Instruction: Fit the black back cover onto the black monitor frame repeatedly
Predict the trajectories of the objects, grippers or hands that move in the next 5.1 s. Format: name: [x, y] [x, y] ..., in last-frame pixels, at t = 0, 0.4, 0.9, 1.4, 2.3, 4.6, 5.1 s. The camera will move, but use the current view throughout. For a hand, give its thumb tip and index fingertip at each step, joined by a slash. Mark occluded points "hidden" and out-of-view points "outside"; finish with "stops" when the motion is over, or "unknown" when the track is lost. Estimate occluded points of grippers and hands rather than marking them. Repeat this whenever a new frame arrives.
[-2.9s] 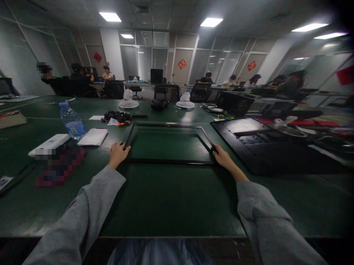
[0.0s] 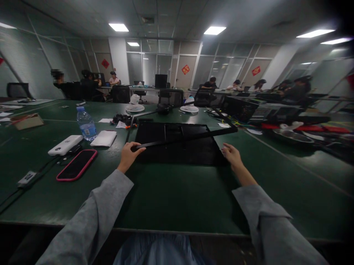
black rectangular monitor frame: [174, 125] [177, 135] [177, 138] [176, 141] [175, 142] [264, 144] [274, 150]
black monitor back cover: [176, 144] [178, 141] [178, 141] [177, 142] [176, 142] [263, 146] [272, 151]
left hand: [143, 147]/[140, 145] [149, 153]/[145, 150] [154, 160]/[148, 158] [150, 154]/[147, 146] [133, 146]/[131, 144] [129, 144]/[126, 142] [129, 144]/[126, 142]
right hand: [223, 143]/[220, 142] [220, 147]/[220, 140] [220, 149]/[219, 142] [219, 153]/[218, 146] [218, 153]/[218, 148] [276, 165]/[307, 164] [281, 171]/[318, 184]

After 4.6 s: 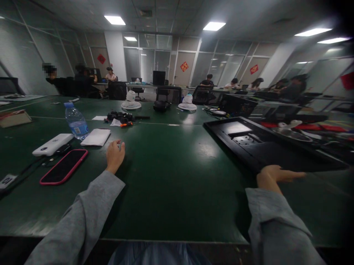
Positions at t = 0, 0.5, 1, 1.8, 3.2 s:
black rectangular monitor frame: [264, 144] [275, 149] [272, 136] [187, 127] [172, 148]
black monitor back cover: [264, 145] [273, 150] [268, 149] stops
left hand: [123, 143]/[120, 141] [123, 144]/[121, 141] [123, 144]/[121, 141] [128, 141]/[122, 135] [130, 148]/[128, 148]
right hand: [277, 165]/[309, 164] [282, 171]/[319, 184] [276, 153]/[311, 144] [231, 143]/[244, 131] [215, 154]/[212, 148]

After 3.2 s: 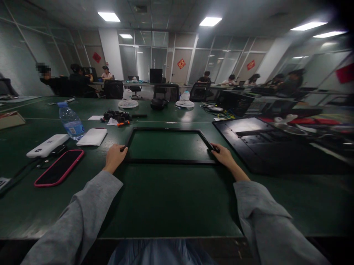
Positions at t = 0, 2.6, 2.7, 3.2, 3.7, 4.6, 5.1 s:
black rectangular monitor frame: [169, 145] [174, 129] [173, 130] [171, 134] [170, 137] stops
black monitor back cover: [269, 145] [172, 137] stops
left hand: [127, 147]/[125, 147] [137, 148]/[133, 146] [138, 149]/[134, 147] [138, 155]/[135, 151] [139, 157]/[136, 153] [126, 145]/[124, 143] [127, 144]/[126, 141]
right hand: [212, 150]/[209, 144] [228, 135]/[224, 136] [229, 135]/[222, 137] [216, 146]/[216, 140] [215, 148]/[214, 143] stops

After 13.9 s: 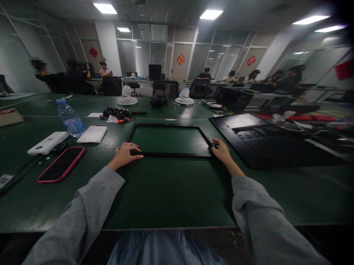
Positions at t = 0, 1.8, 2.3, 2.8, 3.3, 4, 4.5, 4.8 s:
black rectangular monitor frame: [169, 140] [173, 130] [174, 119] [173, 116] [172, 126] [174, 132] [170, 134] [170, 135]
black monitor back cover: [264, 140] hidden hidden [173, 135] [174, 132] [174, 134] [170, 135] [170, 135]
left hand: [142, 156]/[140, 152] [141, 149]/[139, 147] [138, 143]/[136, 142] [137, 142]/[134, 141] [143, 147]/[140, 143] [145, 150]/[146, 147] [142, 146]/[139, 151] [130, 140]/[125, 134]

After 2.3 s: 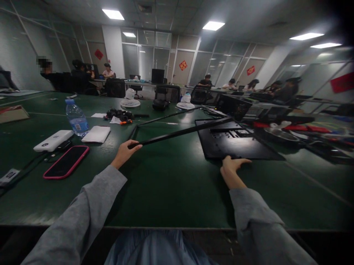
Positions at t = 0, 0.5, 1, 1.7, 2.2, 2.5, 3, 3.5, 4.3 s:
black rectangular monitor frame: [177, 124] [176, 121] [174, 130] [176, 136] [172, 137] [171, 138] stops
left hand: [142, 145]/[138, 144] [141, 144]/[137, 142] [145, 149]/[143, 145] [147, 152]/[148, 149] [145, 148]/[141, 152] [133, 142]/[128, 135] [130, 141]/[127, 142] [130, 142]/[126, 139] [126, 140]/[113, 132]

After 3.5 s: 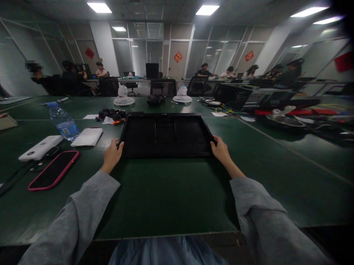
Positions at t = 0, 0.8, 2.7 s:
black rectangular monitor frame: [166, 135] [164, 135] [258, 132]
black monitor back cover: [166, 135] [164, 136] [257, 134]
left hand: [122, 142]/[118, 139] [118, 141]/[103, 133] [116, 136]/[125, 136]
right hand: [211, 142]/[211, 136] [202, 141]/[205, 134] [269, 151]/[298, 149]

